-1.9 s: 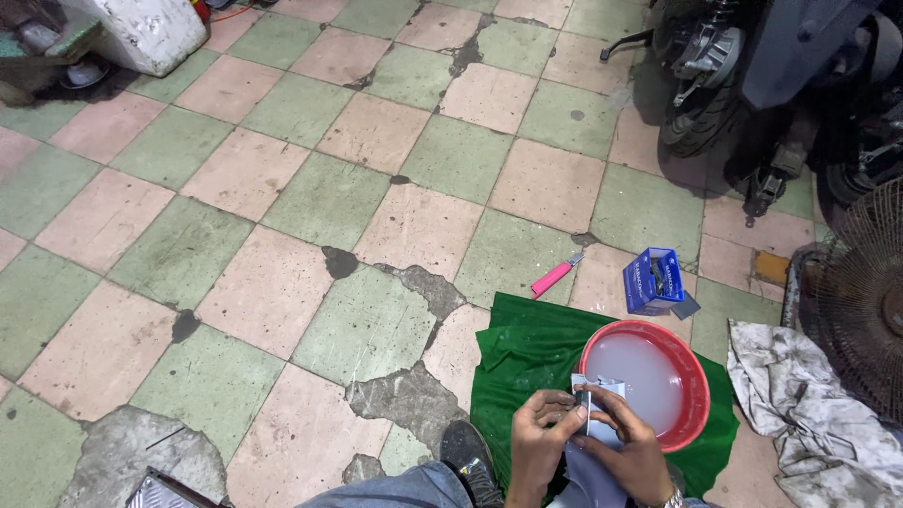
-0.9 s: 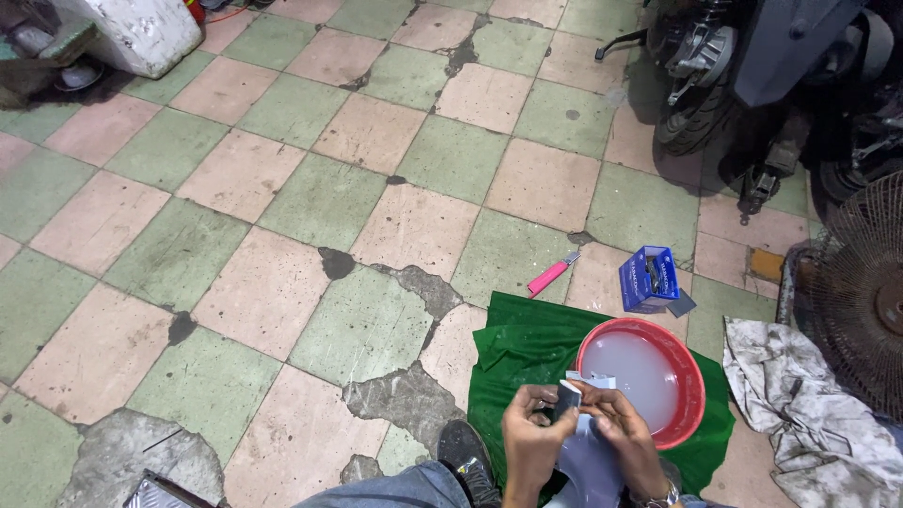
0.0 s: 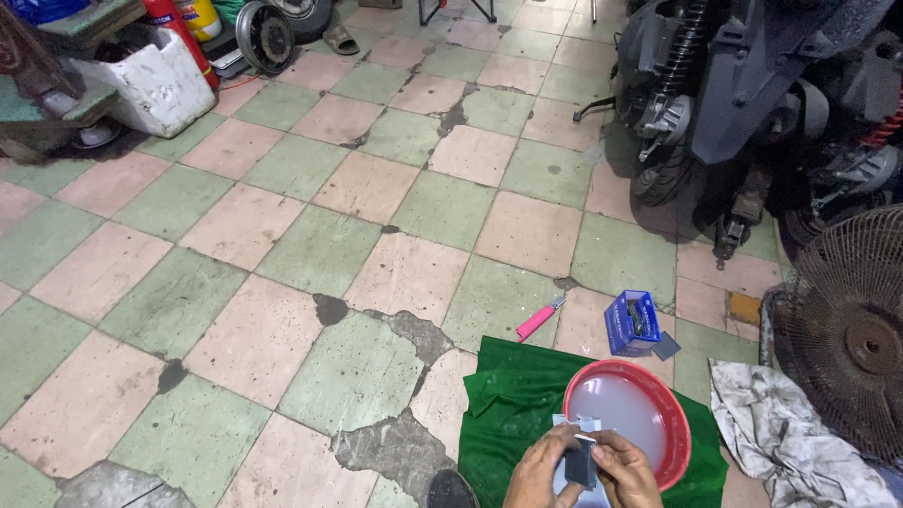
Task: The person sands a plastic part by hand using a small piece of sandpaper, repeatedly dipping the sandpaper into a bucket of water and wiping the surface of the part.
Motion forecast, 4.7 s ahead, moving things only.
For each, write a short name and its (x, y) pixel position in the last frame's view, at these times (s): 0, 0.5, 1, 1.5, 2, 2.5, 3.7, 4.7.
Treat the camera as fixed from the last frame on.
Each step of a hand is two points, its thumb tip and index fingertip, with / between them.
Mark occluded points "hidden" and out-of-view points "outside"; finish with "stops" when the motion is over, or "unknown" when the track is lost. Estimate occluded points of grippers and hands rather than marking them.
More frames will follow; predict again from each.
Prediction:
pale blue-grey plastic fairing part: (586, 494) (586, 494) (586, 494) (586, 494) (586, 494) (586, 494) (586, 494) outside
small white block with dark sandpaper: (580, 461) (580, 463) (580, 458) (581, 453) (583, 456) (586, 459) (562, 450) (579, 445)
left hand: (578, 485)/(580, 440) (582, 486)/(581, 434) (582, 479)/(578, 427) (589, 478)/(580, 448) (585, 480)/(583, 448) (588, 480)/(589, 450) (575, 459)/(561, 454) (579, 469)/(555, 430)
right hand: (593, 450)/(586, 435) (587, 461)/(581, 440) (594, 462)/(582, 440) (594, 456)/(590, 451) (601, 461)/(586, 435) (597, 466)/(585, 433) (574, 478)/(566, 447) (592, 453)/(582, 434)

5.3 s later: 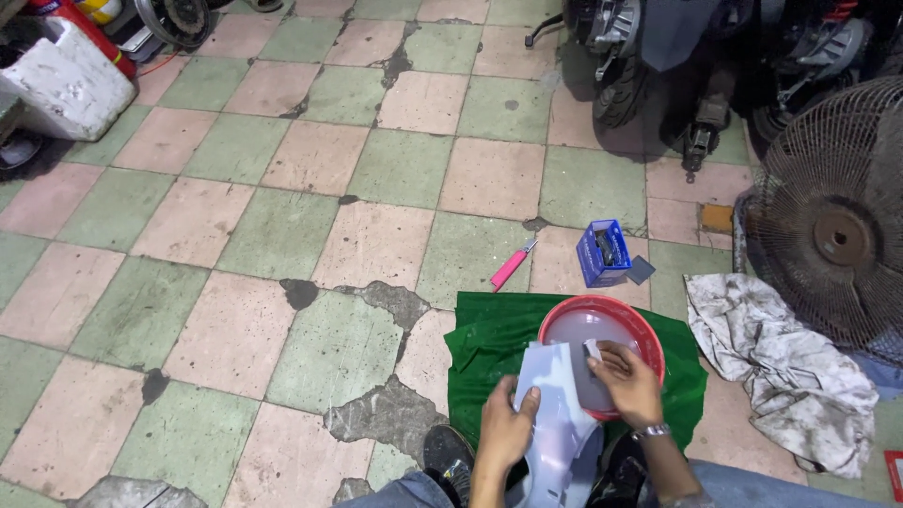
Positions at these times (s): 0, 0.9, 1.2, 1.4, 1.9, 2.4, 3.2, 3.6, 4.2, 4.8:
pale blue-grey plastic fairing part: (555, 430) (535, 425) (536, 423) (536, 422) (537, 423) (562, 427) (551, 442) (567, 433) (575, 418) (564, 411)
small white block with dark sandpaper: (594, 356) (592, 375) (589, 375) (589, 375) (586, 375) (585, 372) (586, 371) (586, 367) (597, 354) (564, 355)
left hand: (535, 389)/(524, 379) (547, 383)/(529, 362) (546, 384)/(529, 365) (545, 383)/(528, 364) (546, 378)/(528, 366) (517, 358)/(491, 349) (530, 401)/(514, 399) (544, 387)/(517, 387) (552, 372)/(536, 378) (531, 365)/(542, 398)
right hand: (590, 364)/(598, 347) (588, 386)/(597, 367) (585, 385)/(598, 364) (584, 387)/(596, 364) (579, 383)/(596, 362) (580, 379)/(595, 362) (578, 378)/(594, 360) (578, 376)/(596, 358) (589, 362)/(607, 348) (553, 363)/(565, 346)

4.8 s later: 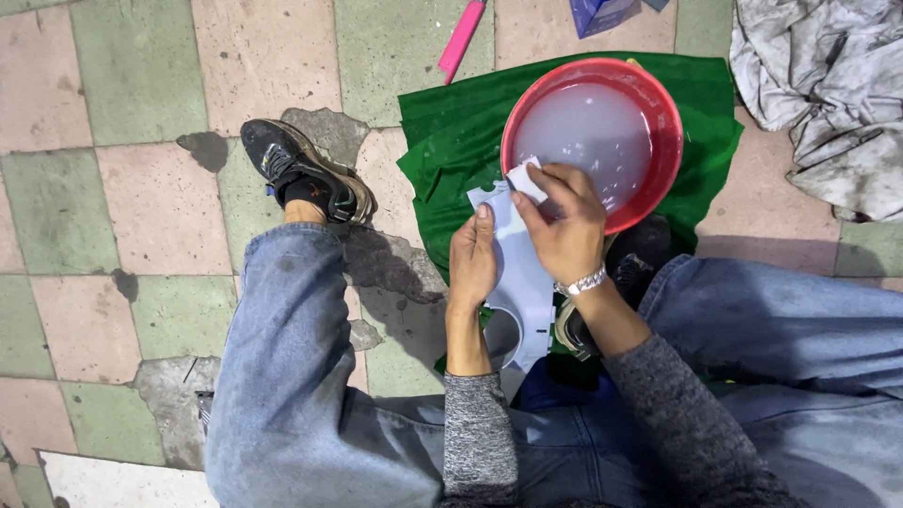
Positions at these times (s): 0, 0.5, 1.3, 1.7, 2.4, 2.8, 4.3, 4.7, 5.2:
small white block with dark sandpaper: (528, 181) (523, 231) (537, 192) (530, 222) (540, 190) (537, 207) (543, 216) (543, 204) (537, 210)
right hand: (514, 194)/(527, 168) (505, 234)/(522, 211) (527, 194)/(545, 176) (521, 229)/(532, 203) (527, 207)/(538, 183) (527, 214)/(537, 188) (528, 224)/(542, 201) (527, 217)/(543, 193) (520, 214)/(538, 194)

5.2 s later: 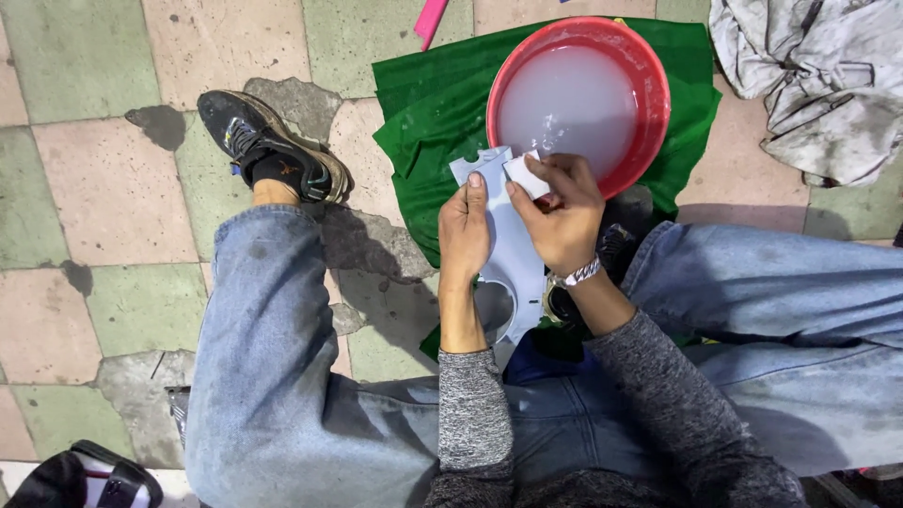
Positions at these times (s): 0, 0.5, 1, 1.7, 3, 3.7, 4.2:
small white block with dark sandpaper: (528, 176) (528, 147) (562, 140) (518, 152) (511, 162) (565, 138) (515, 169)
right hand: (509, 182)/(528, 159) (513, 157)/(529, 133) (549, 148)/(568, 121) (501, 161)/(520, 133) (498, 175)/(511, 145) (548, 148)/(569, 124) (503, 180)/(515, 151)

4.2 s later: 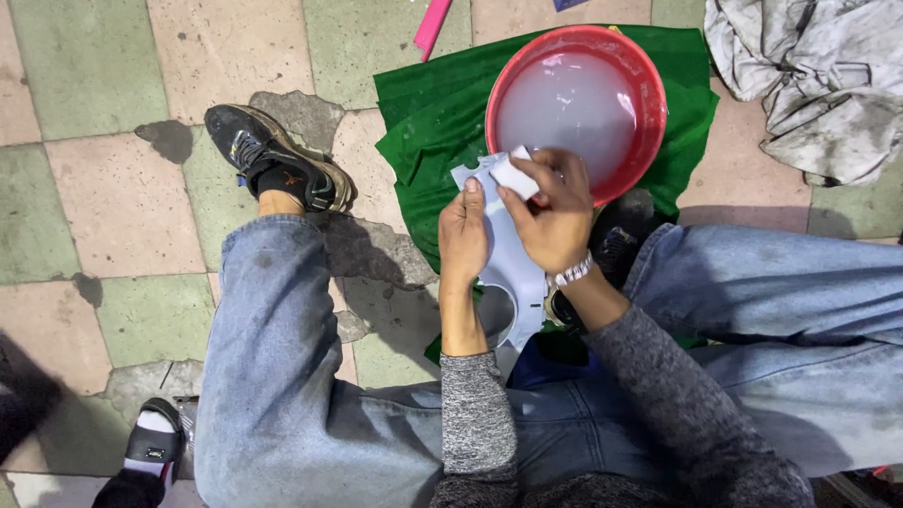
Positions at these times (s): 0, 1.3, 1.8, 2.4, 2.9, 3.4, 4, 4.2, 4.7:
pale blue-grey plastic fairing part: (514, 265) (516, 261) (488, 297) (492, 259) (467, 237) (476, 215) (465, 222) (468, 235) (445, 228)
small white block with dark sandpaper: (515, 174) (519, 159) (541, 193) (647, 141) (588, 137) (606, 122) (610, 122) (605, 115) (557, 154)
left hand: (472, 184)/(491, 221) (475, 183)/(497, 204) (452, 255)/(444, 243) (580, 176)/(528, 171) (560, 167)/(506, 169) (586, 141)/(535, 130) (590, 159)/(537, 138) (555, 254)/(549, 112) (495, 215)/(509, 164)
right hand: (504, 185)/(515, 156) (516, 165)/(524, 140) (544, 196)/(553, 158) (644, 137)/(663, 120) (595, 150)/(609, 113) (618, 124)/(621, 115) (618, 117)/(624, 111) (613, 110)/(620, 108) (561, 156)/(566, 133)

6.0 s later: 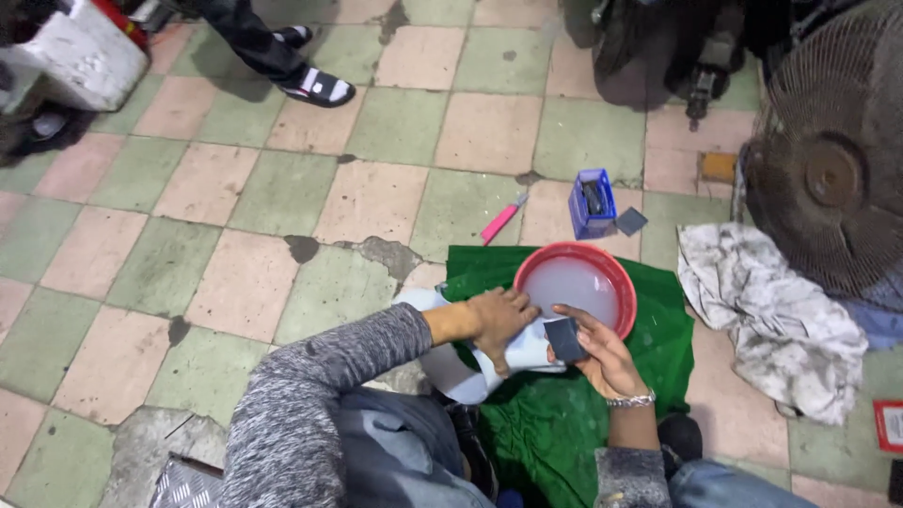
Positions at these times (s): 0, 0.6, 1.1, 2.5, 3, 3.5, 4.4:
pale blue-grey plastic fairing part: (487, 356) (486, 353) (475, 322) (522, 281) (521, 283) (521, 285) (520, 267)
small white block with dark sandpaper: (564, 339) (554, 340) (582, 306) (581, 302) (578, 303) stops
left hand: (503, 379)/(539, 311) (497, 375)/(544, 321) (498, 365)/(543, 312) (547, 323)/(560, 273) (540, 317)/(506, 295) (544, 319)/(486, 311) (533, 298)/(489, 303)
right hand: (581, 334)/(559, 307) (562, 338)/(549, 320) (576, 307)/(592, 299) (574, 306)/(589, 292) (571, 306)/(587, 293) (571, 309)/(587, 300) (566, 309)/(583, 300)

